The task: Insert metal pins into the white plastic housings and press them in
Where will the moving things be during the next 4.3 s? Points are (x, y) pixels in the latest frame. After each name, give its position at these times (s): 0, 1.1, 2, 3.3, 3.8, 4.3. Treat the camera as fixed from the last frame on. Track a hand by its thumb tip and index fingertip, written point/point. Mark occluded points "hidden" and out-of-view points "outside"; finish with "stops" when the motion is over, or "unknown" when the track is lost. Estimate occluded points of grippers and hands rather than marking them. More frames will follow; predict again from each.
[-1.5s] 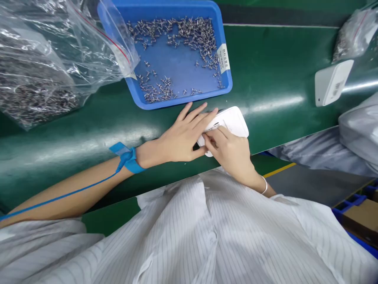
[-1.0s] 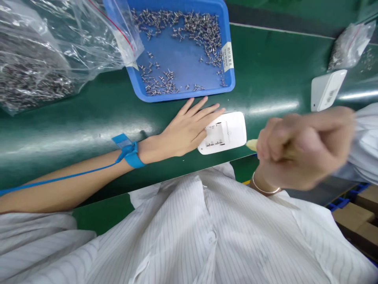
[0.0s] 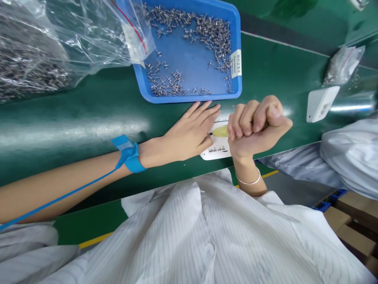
white plastic housing: (222, 140) (223, 138) (208, 133) outside outside outside
yellow-handled pressing tool: (223, 131) (214, 131) hidden (233, 89) (223, 92) (224, 93)
left hand: (210, 137)/(221, 114) (214, 151)/(225, 119) (229, 162)/(244, 130) unknown
right hand: (258, 96)/(223, 109) (205, 107)/(200, 125) (221, 88)/(215, 90) (190, 76)/(198, 71) (182, 83)/(183, 86) (188, 89)/(188, 91)

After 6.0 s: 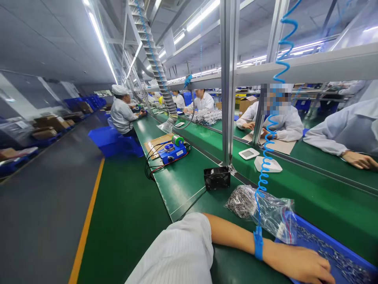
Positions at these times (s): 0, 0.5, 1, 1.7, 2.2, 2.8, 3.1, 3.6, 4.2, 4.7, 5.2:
left hand: outside outside/(333, 266) (319, 270)/(327, 271) (316, 272)/outside (329, 277)/(340, 276) outside outside outside (316, 278)/(324, 280) unknown

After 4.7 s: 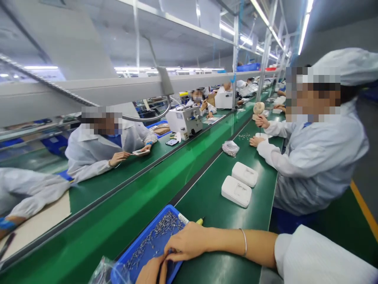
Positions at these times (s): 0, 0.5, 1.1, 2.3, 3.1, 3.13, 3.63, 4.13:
white plastic housing: (236, 192) (236, 192) (237, 192) (227, 266) (233, 261) (233, 261) (235, 261) (241, 264)
yellow-handled pressing tool: (200, 222) (204, 221) hidden hidden hidden hidden hidden outside
right hand: (166, 261)/(163, 250) (172, 257)/(170, 252) (241, 211)/(239, 202) outside outside outside outside (182, 255)/(200, 275)

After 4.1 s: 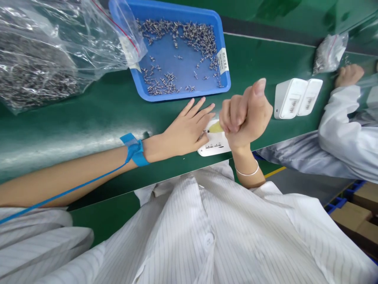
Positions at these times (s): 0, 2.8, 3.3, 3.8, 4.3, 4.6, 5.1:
white plastic housing: (219, 138) outside outside outside outside outside hidden
white plastic housing: (290, 99) (290, 99) hidden hidden hidden (286, 102) (260, 122)
left hand: (206, 135)/(216, 117) (179, 2)/outside (199, 95)/(197, 97) (200, 101)/(199, 102) (211, 115)/(211, 111) (215, 122)/(215, 118) (221, 142)/(221, 115)
right hand: (270, 78)/(241, 119) (221, 87)/(206, 73) (210, 106)/(198, 100) (217, 100)/(202, 103) (245, 103)/(246, 90) (278, 116)/(285, 110) (249, 129)/(247, 127)

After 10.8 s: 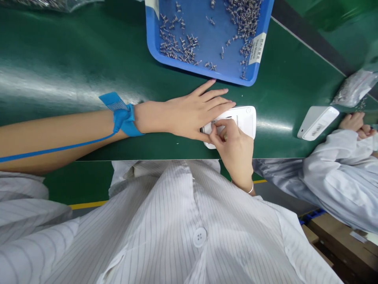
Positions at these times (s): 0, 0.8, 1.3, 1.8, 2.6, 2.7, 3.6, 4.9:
yellow-handled pressing tool: hidden hidden hidden (250, 147) (228, 114) (228, 113) (229, 109) (224, 126)
left hand: (217, 138)/(237, 108) (219, 142)/(236, 111) (218, 143)/(236, 111) (218, 125)/(237, 108) (216, 124)/(231, 110) (216, 124)/(230, 110) (215, 126)/(230, 109) (215, 138)/(233, 108)
right hand: (214, 127)/(217, 127) (216, 127)/(218, 126) (214, 126)/(215, 129) (323, 118)/(263, 145) (291, 75)/(235, 98) (293, 70)/(240, 98) (302, 72)/(244, 90) (237, 163)/(225, 159)

